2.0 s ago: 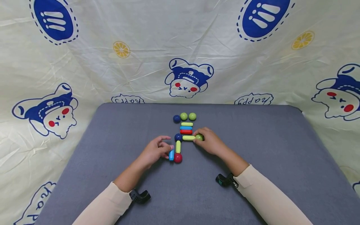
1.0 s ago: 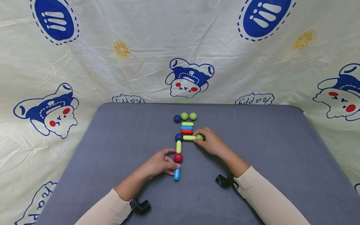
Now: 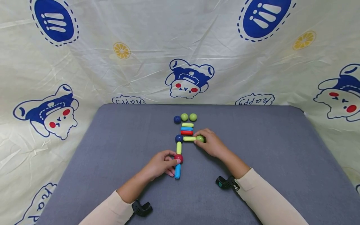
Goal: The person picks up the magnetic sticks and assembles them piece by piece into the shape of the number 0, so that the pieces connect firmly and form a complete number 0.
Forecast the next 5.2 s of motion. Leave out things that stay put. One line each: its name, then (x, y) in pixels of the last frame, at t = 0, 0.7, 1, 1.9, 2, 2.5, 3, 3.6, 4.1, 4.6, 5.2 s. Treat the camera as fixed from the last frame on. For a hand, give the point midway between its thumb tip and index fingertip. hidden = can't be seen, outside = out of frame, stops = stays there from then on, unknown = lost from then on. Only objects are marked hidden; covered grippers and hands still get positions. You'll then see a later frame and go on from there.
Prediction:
dark blue magnetic ball: (177, 119) (177, 119) (177, 119) (177, 119) (177, 119) (177, 119) (177, 119) (177, 119) (175, 120) (172, 123) (169, 130)
left hand: (186, 158) (185, 157) (182, 153) (179, 130) (180, 128) (181, 119) (183, 117) (184, 119) (181, 119) (179, 122) (178, 128)

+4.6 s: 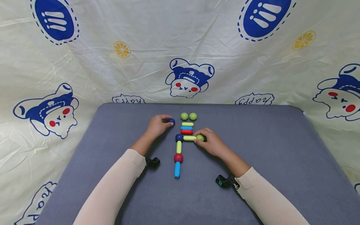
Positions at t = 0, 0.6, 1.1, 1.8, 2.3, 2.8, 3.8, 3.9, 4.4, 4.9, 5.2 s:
dark blue magnetic ball: (172, 122) (170, 129) (169, 135) (168, 145) (166, 155) (168, 170) (175, 182) stops
left hand: (179, 121) (178, 128) (177, 134) (176, 145) (175, 154) (175, 168) (180, 180) (180, 180) (181, 179) (184, 176) (185, 180)

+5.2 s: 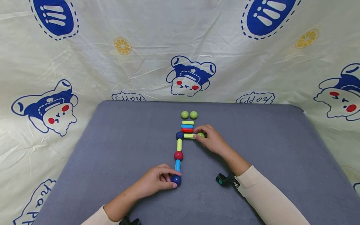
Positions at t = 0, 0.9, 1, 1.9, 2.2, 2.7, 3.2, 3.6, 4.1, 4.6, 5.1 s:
red magnetic stick: (187, 131) (187, 130) (187, 130) (191, 127) (195, 133) (196, 149) (192, 166) (191, 172) (189, 174) stops
right hand: (200, 134) (196, 130) (196, 130) (200, 128) (204, 133) (205, 149) (201, 164) (200, 170) (197, 172) stops

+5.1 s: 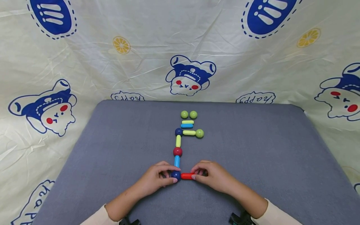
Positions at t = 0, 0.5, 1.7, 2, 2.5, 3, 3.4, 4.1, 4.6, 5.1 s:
green magnetic ball: (193, 115) (193, 115) (193, 115) (193, 115) (193, 115) (193, 115) (193, 115) (196, 116) (202, 119) (207, 124)
right hand: (197, 174) (199, 169) (209, 126) (206, 121) (202, 116) (200, 113) (198, 114) (201, 115) (206, 118) (212, 123)

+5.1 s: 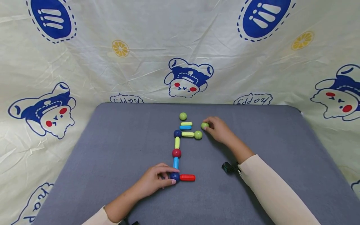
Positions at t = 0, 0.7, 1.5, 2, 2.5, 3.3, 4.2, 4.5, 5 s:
green magnetic ball: (205, 126) (209, 137) (205, 160) (202, 174) (200, 178) stops
left hand: (184, 175) (184, 175) (184, 175) (184, 175) (184, 175) (184, 175) (181, 152) (183, 135) (191, 125)
right hand: (210, 125) (214, 137) (210, 160) (207, 173) (204, 177) stops

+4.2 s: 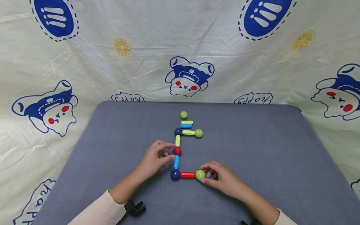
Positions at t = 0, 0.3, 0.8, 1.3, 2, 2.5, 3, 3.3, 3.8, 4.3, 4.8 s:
red magnetic stick: (188, 175) (188, 175) (188, 175) (188, 175) (188, 175) (188, 175) (189, 172) (189, 171) (189, 168) stops
green magnetic ball: (200, 175) (201, 175) (200, 175) (200, 175) (201, 175) (201, 174) (201, 172) (201, 171) (201, 168) stops
light blue magnetic stick: (186, 126) (186, 126) (186, 126) (187, 126) (187, 124) (186, 120) (190, 125) (194, 133) (198, 145) (200, 152) (200, 155)
magnetic stick and ball assembly: (178, 141) (178, 141) (178, 141) (178, 141) (178, 141) (178, 141) (179, 141) (190, 129) (178, 134) stops
left hand: (182, 151) (184, 133) (191, 124) (194, 126) (194, 124) (193, 120) (197, 123) (201, 129) (206, 141) (207, 147) (207, 151)
right hand: (205, 174) (205, 174) (205, 175) (205, 174) (205, 174) (205, 174) (206, 171) (206, 170) (206, 167) stops

